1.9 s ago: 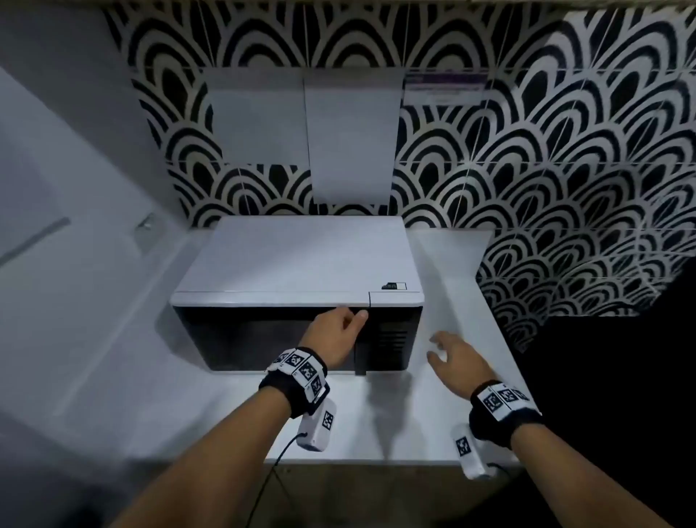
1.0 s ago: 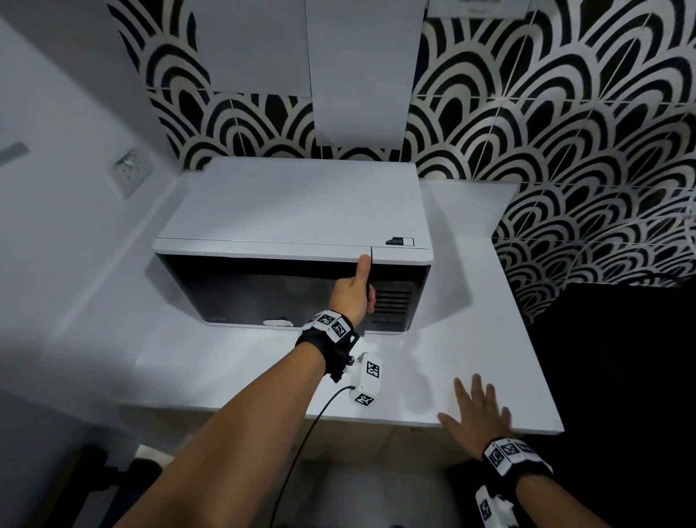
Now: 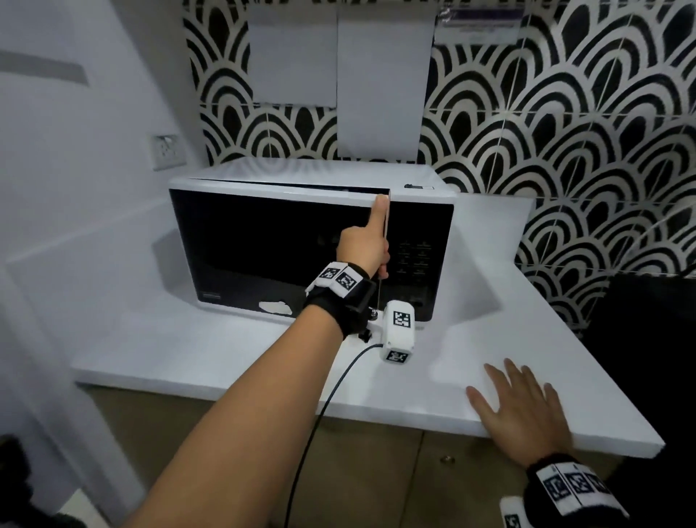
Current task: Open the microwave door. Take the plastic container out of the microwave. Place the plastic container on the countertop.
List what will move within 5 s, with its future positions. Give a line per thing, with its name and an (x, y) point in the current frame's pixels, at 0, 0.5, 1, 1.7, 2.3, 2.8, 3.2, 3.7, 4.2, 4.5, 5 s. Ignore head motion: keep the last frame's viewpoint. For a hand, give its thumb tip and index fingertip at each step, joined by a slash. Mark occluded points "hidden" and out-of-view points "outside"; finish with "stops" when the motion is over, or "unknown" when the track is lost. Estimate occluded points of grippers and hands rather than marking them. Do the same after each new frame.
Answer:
black microwave door with white trim: (280, 254) (217, 313) (158, 301) (80, 328) stops
clear plastic container: hidden (258, 308) (258, 308) (258, 308) (296, 258) (293, 252) (304, 277) (447, 339) (516, 311) (509, 294) (492, 290)
left hand: (388, 192)/(385, 244) (271, 263)/(222, 265) (168, 266)/(184, 279) (246, 250)/(247, 273) (289, 235)/(272, 263) (286, 251)/(279, 262) (290, 281)/(289, 284) (410, 345)/(412, 351) (495, 311)/(478, 311) (490, 288)/(485, 305) (477, 284)/(468, 293)
right hand: (472, 387)/(489, 360) (470, 390)/(488, 366) (472, 391)/(488, 368) (474, 391)/(489, 367) (477, 390)/(488, 364) (478, 393)/(490, 365) (489, 386)/(502, 363) (563, 377)/(584, 364) (568, 377)/(584, 367) stops

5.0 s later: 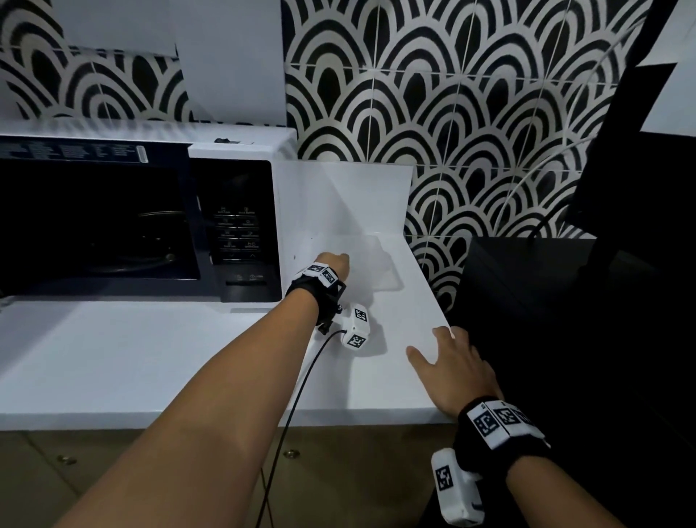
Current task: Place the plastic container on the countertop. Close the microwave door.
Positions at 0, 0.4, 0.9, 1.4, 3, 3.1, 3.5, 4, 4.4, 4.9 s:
black microwave door with white trim: outside outside outside outside hidden hidden outside (23, 229) (32, 229) (41, 228)
left hand: (340, 258)/(337, 268) (345, 253)/(325, 258) (349, 233)/(342, 219) unknown

